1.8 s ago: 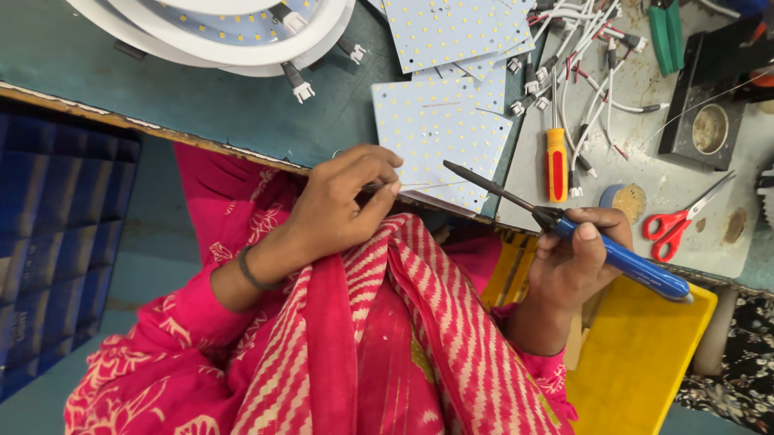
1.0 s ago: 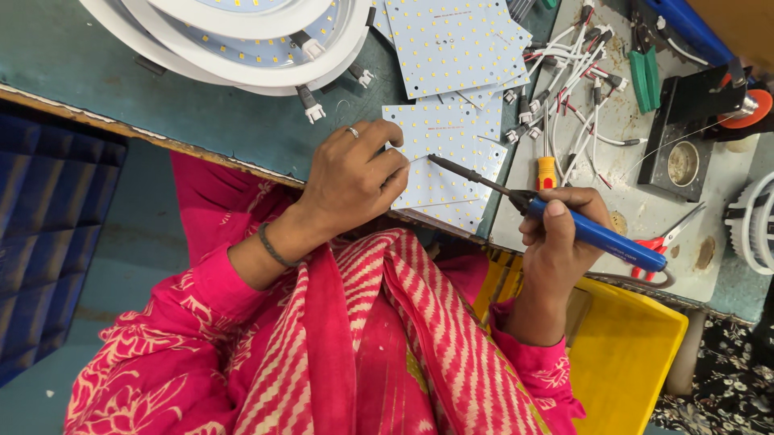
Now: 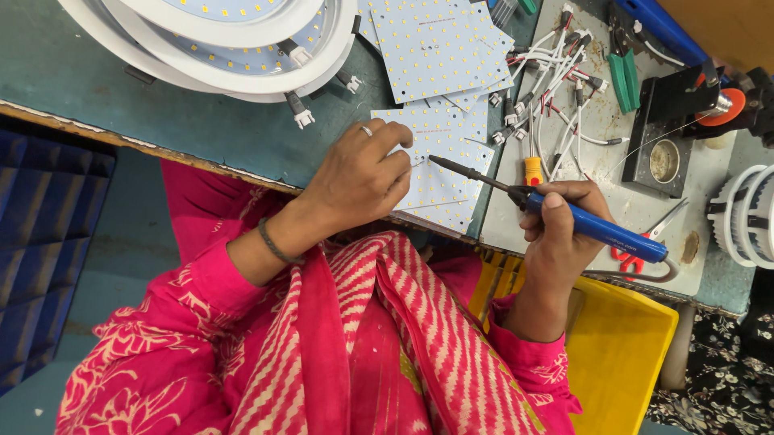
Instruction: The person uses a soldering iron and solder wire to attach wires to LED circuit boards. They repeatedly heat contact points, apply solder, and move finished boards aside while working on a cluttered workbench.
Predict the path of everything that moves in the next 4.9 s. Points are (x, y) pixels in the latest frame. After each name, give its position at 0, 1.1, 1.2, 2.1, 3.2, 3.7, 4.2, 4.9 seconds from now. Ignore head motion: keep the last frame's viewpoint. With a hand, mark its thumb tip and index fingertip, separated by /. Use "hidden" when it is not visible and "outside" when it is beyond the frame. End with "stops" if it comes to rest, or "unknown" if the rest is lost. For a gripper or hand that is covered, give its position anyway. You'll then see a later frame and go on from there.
blue soldering iron: (554, 210) (571, 218) (577, 218) (618, 238) (565, 222) (566, 220) (584, 227) (564, 230)
piece of solder wire: (414, 166) (363, 203) (363, 207) hidden (439, 169) (440, 169) (436, 174) (436, 182)
square white LED board: (421, 158) (401, 172) (402, 171) (404, 155) (439, 32) stops
square white LED board: (466, 190) (466, 190) (466, 190) (466, 190) (450, 175) stops
left hand: (407, 170)/(397, 169) (356, 207)/(354, 201) (351, 205)/(353, 202) (360, 205)/(358, 210) (432, 171)/(424, 170) (437, 169)/(429, 168) (427, 175)/(423, 168) (428, 190)/(421, 185)
right hand: (557, 194)/(550, 195) (584, 207)/(574, 205) (593, 209)/(582, 208) (642, 240)/(628, 233) (572, 209)/(563, 211) (565, 205)/(559, 205) (588, 213)/(578, 217) (560, 215)/(555, 215)

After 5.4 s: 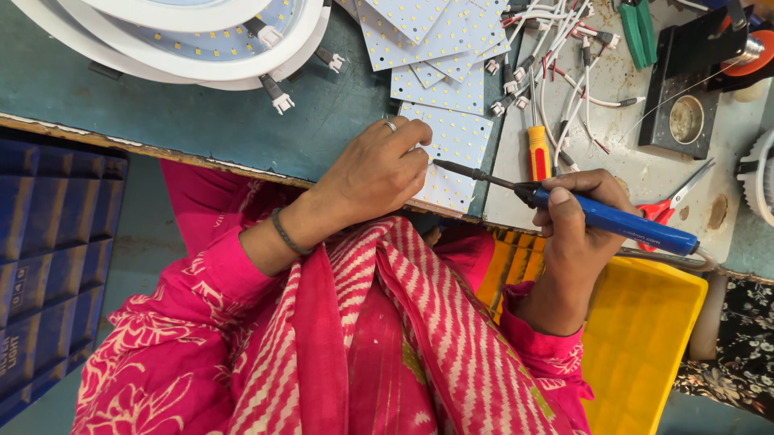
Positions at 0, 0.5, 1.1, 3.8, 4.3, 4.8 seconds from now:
blue soldering iron: (568, 204) (566, 202) outside hidden hidden hidden
piece of solder wire: (428, 164) (406, 163) hidden hidden hidden hidden
stack of square LED boards: (433, 34) (433, 34) (433, 34) hidden hidden (472, 32)
left hand: (422, 170)/(414, 167) (399, 168)/(391, 168) (380, 155)/(373, 151) unknown
right hand: (564, 190)/(559, 187) (565, 187)/(560, 186) outside unknown

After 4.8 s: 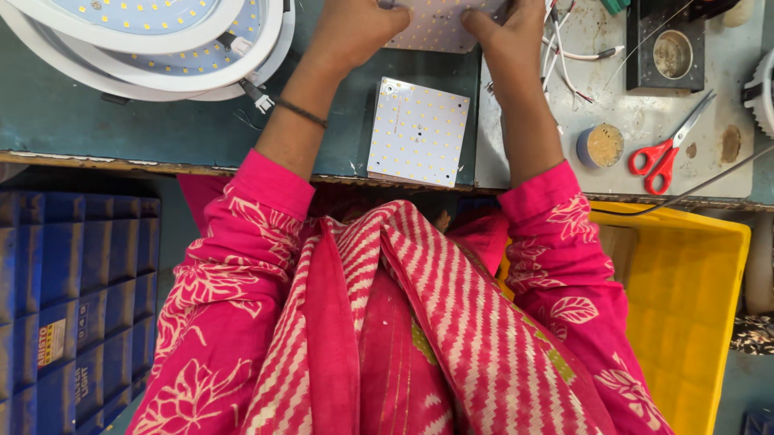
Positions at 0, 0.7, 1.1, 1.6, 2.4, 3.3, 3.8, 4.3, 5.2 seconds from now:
piece of solder wire: hidden hidden hidden hidden hidden hidden hidden (364, 228) (414, 197)
stack of square LED boards: (433, 18) (443, 20) (450, 26) outside (743, 203) hidden hidden hidden outside
square white LED board: hidden hidden hidden (456, 112) (422, 151) stops
left hand: (402, 15)/(392, 8) (417, 25)/outside (434, 45)/outside outside (565, 198)/(573, 71) (251, 186)/(230, 169) (257, 163)/(246, 158) (349, 235)/(347, 225) (358, 212)/(361, 212)

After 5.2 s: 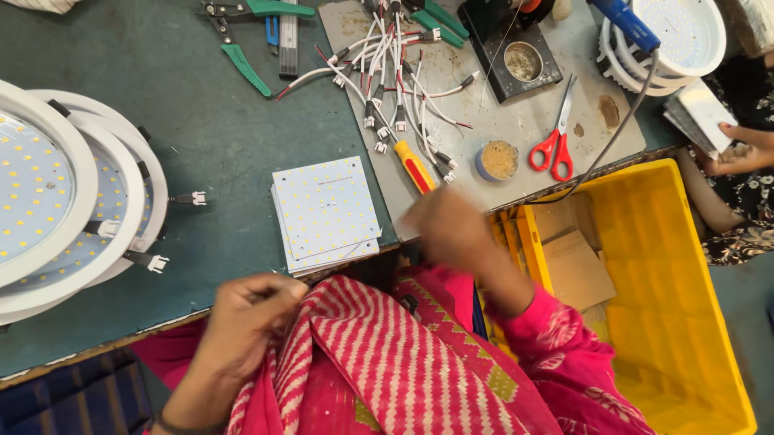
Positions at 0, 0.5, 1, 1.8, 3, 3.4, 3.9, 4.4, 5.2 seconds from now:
blue soldering iron: (619, 14) (588, 6) (543, 72) (440, 225) (428, 225) (418, 228) (406, 228) (449, 213) (467, 208)
piece of solder wire: (339, 257) (279, 252) (331, 251) (309, 255) (302, 258) (302, 259) (299, 259) (323, 305) (311, 304)
square white LED board: (327, 207) (327, 207) (327, 207) (327, 207) (327, 207) (327, 207) (327, 207) (327, 231) (314, 236)
left hand: (293, 293)/(298, 291) (252, 283)/(242, 281) (316, 271)/(309, 261) (296, 278)/(283, 288) (290, 277)/(274, 287) (290, 278)/(276, 286) (289, 277)/(276, 283) (301, 316)/(291, 314) (295, 319)/(292, 316)
right hand: (430, 212)/(420, 204) outside/(599, 1) unknown

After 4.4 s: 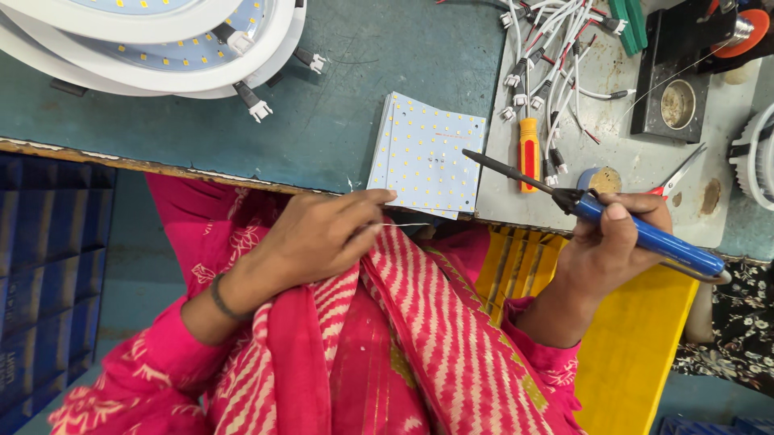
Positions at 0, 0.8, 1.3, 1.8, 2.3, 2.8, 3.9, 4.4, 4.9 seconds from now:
blue soldering iron: (595, 211) (609, 213) (660, 226) (606, 231) (543, 205) (541, 202) (558, 208) (552, 205) (558, 209)
piece of solder wire: (403, 225) (394, 218) (392, 202) (390, 185) (388, 170) (388, 167) (404, 172) (403, 171) (386, 165)
square white LED board: hidden hidden (432, 184) (432, 184) (413, 177) (412, 175) (419, 174) (417, 171) (415, 168)
square white LED board: (435, 155) (428, 154) (429, 100) (439, 91) stops
left hand: (376, 224)/(367, 216) (370, 223)/(369, 219) (415, 111)/(424, 90) (407, 148)/(393, 144) (370, 179)/(357, 178) (373, 175)/(359, 175) (390, 177)/(379, 172) (390, 174)/(381, 169) (371, 171)/(358, 170)
right hand: (621, 209)/(624, 206) (635, 212)/(632, 212) (696, 233)/(676, 229) (638, 231)/(631, 226) (553, 195)/(553, 195) (550, 192)/(550, 193) (569, 197)/(570, 197) (563, 195)/(565, 197) (572, 200)/(574, 201)

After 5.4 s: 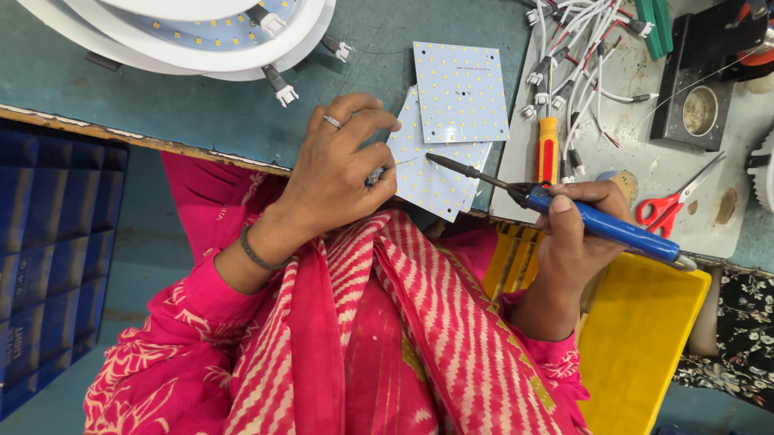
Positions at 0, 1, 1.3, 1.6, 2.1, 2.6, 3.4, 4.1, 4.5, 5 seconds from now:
blue soldering iron: (559, 208) (667, 232) (640, 231) (593, 209) (570, 192) (568, 192) (571, 201) (570, 200) (584, 202) (610, 211)
piece of solder wire: (405, 162) (398, 90) (474, 70) (439, 151) (432, 148) (432, 147) (430, 154) (435, 153) hidden hidden
square white LED board: (435, 164) (450, 73) (477, 66) (471, 62) stops
square white LED board: hidden (445, 159) (445, 159) (445, 159) (446, 157) (443, 157) (444, 153) (446, 153) (444, 148) (421, 155)
left hand: (390, 166)/(377, 167) (369, 108)/(368, 104) (457, 78)/(448, 78) (425, 156)/(413, 155) (420, 154)/(407, 152) (423, 151)/(412, 150) (417, 161)/(407, 160) (429, 154)/(420, 153) (386, 189)/(383, 177) (355, 181)/(352, 181)
right hand: (563, 198)/(567, 197) (704, 238)/(685, 233) (674, 235)/(666, 229) (606, 201)/(606, 202) (579, 181)/(581, 185) (576, 183)/(578, 182) (579, 191)/(583, 190) (579, 191)/(580, 189) (598, 194)/(601, 195) (631, 206)/(625, 207)

